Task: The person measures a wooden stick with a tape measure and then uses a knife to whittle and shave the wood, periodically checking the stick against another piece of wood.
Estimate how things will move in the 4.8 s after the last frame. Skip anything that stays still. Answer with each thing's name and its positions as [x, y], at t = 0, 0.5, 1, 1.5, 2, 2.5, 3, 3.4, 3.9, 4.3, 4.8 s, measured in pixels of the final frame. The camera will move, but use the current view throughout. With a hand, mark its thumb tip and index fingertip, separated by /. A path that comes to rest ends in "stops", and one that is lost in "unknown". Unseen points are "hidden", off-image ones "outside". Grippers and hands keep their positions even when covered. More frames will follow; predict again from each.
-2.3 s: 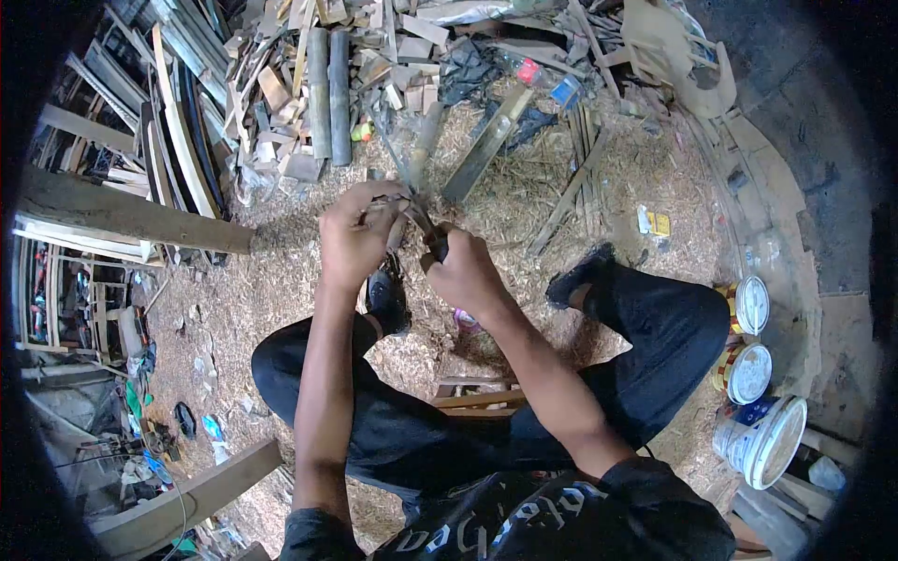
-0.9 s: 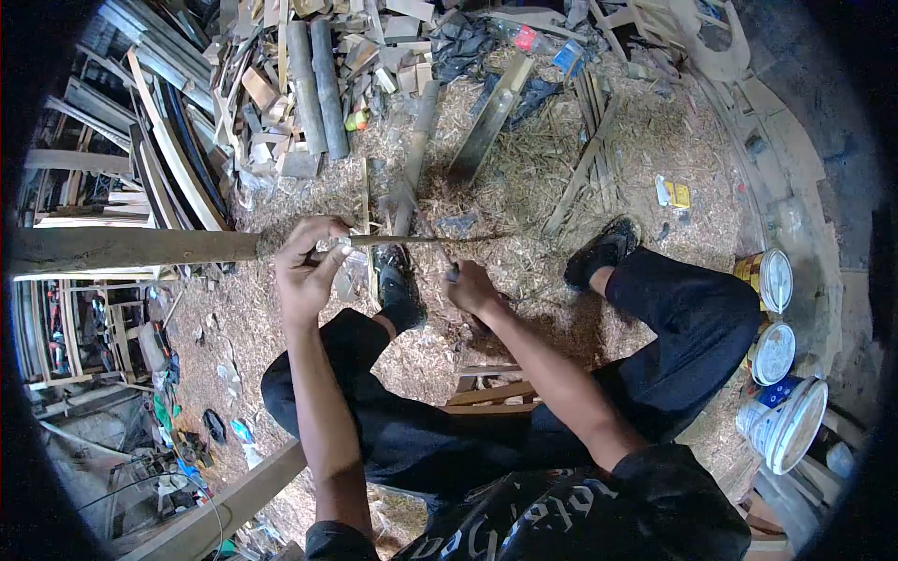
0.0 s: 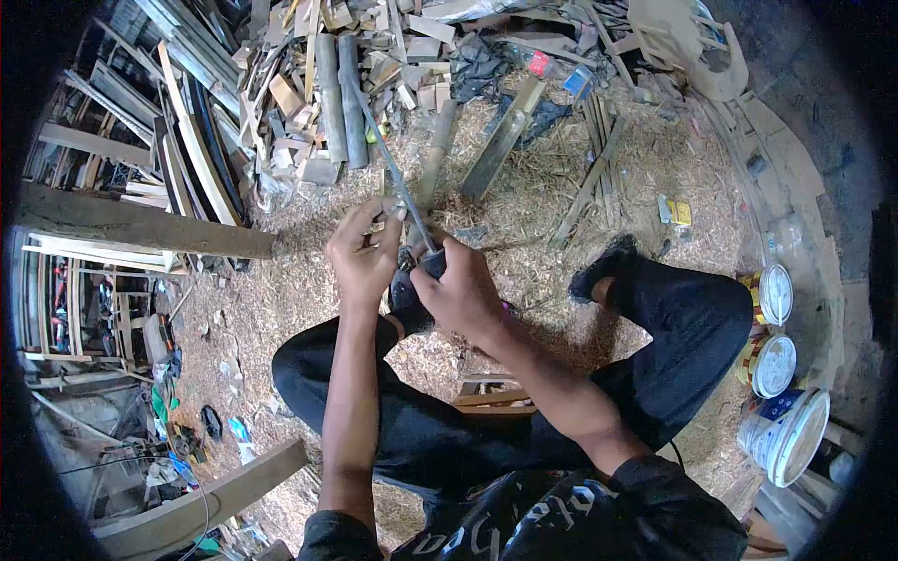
long knife with black handle: [404, 196] [450, 248] [389, 208] [386, 207] [383, 203] [418, 207] [425, 225] [418, 214] [414, 212] [376, 218] [380, 218]
thin wooden stick: [427, 227] [426, 232] [429, 241] [427, 244] [428, 242] [419, 217] [417, 243] [416, 260] [412, 257] [428, 253] [436, 251]
left hand: [394, 217]/[387, 203] [374, 216]/[366, 200] [381, 220]/[378, 225] [384, 224]/[382, 227] [382, 222]/[382, 223] [385, 160]/[360, 78] [423, 156]/[408, 79] [323, 205]/[343, 180] [397, 259]/[396, 249] [379, 249]/[377, 245] [382, 238]/[384, 243]
right hand: [416, 268]/[428, 254] [448, 280]/[463, 279] [402, 282]/[414, 260] [408, 287]/[416, 266] [410, 280]/[426, 258] [433, 278]/[442, 258] [430, 274]/[446, 260] [423, 281]/[431, 259] [415, 267]/[427, 240] [401, 302]/[414, 276] [409, 303]/[420, 284]

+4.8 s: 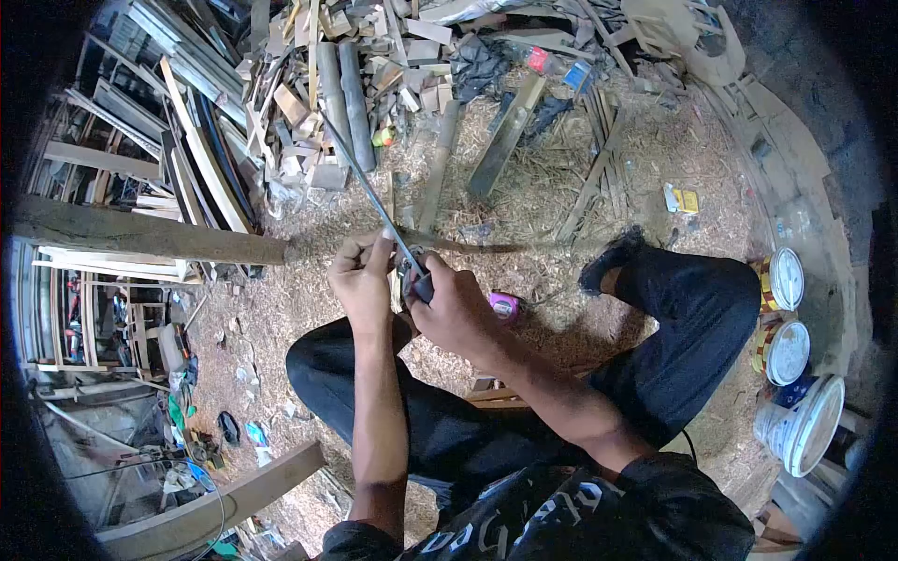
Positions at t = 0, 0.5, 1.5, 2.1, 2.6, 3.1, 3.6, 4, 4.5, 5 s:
long knife with black handle: [383, 215] [380, 221] [404, 220] [406, 220] [395, 221] [406, 229] [416, 237] [426, 244] [416, 236] [414, 239]
left hand: [385, 234]/[388, 238] [376, 237]/[377, 238] [390, 236]/[392, 244] [391, 235]/[392, 245] [381, 237]/[383, 246] [375, 237]/[377, 244] [370, 231]/[372, 229] [365, 234]/[368, 222] [361, 232]/[360, 223] [357, 236]/[358, 224]
right hand: [414, 296]/[424, 276] [409, 294]/[418, 281] [417, 285]/[427, 264] [425, 280]/[425, 257] [420, 288]/[422, 277] [426, 286]/[430, 272] [429, 285]/[434, 273] [434, 286]/[444, 277] [430, 290]/[433, 275] [429, 293]/[435, 279]

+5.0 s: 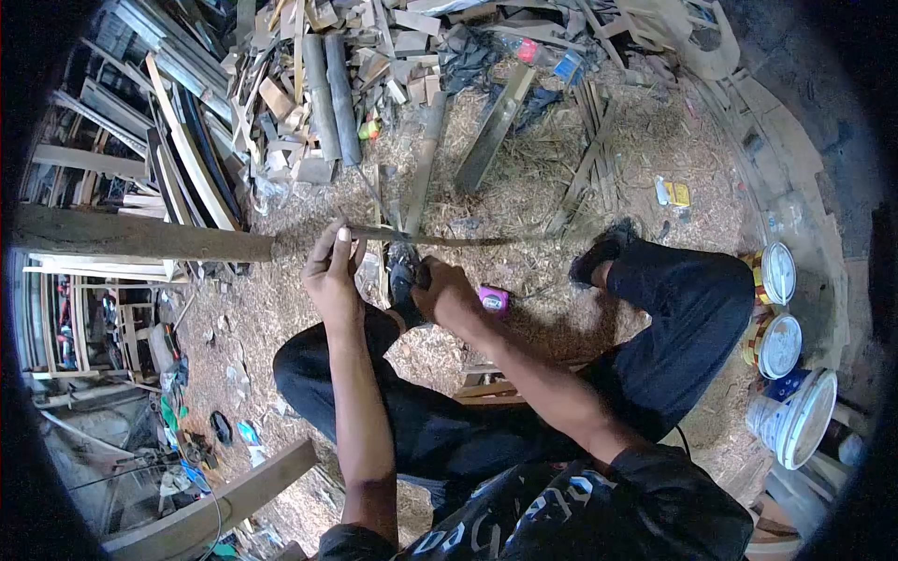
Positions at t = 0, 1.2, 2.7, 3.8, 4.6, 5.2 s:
long knife with black handle: [401, 236] [368, 219] [405, 236] [431, 237] [438, 234] [432, 222]
thin wooden stick: [418, 238] [421, 236] [430, 238] [414, 234] [407, 222] [400, 223]
left hand: [343, 234]/[343, 222] [351, 230]/[349, 215] [367, 236]/[365, 222] [367, 228]/[366, 215] [369, 201]/[365, 182] [374, 206]/[370, 188]
right hand: [417, 291]/[423, 276] [398, 290]/[404, 275] [413, 283]/[418, 270] [431, 281]/[437, 277] [435, 274]/[444, 271] [432, 268]/[438, 273]

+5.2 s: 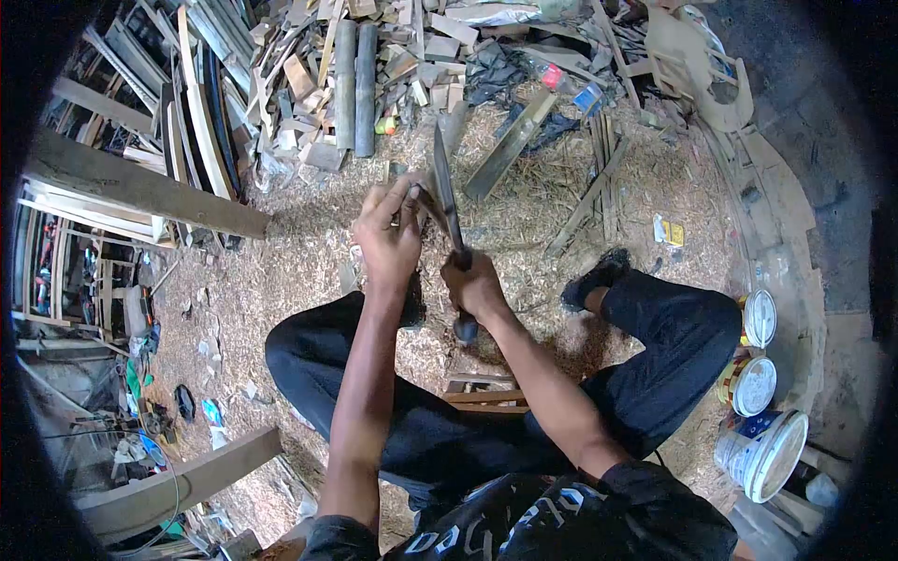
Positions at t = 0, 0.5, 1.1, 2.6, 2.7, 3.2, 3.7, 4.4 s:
long knife with black handle: [453, 222] [452, 217] [448, 235] [469, 267] [464, 263] [435, 240] [445, 248] [470, 267]
left hand: [413, 193]/[413, 174] [414, 194]/[412, 177] [406, 189]/[402, 172] [392, 193]/[389, 175] [393, 192]/[389, 174] [376, 186]/[367, 170] [383, 189]/[371, 174] [383, 193]/[374, 176]
right hand: [446, 267]/[451, 272] [446, 262]/[450, 267] [442, 273]/[452, 278] [467, 299]/[475, 301] [459, 291]/[470, 295] [436, 276]/[443, 271] [445, 284]/[452, 280] [469, 292]/[477, 291]

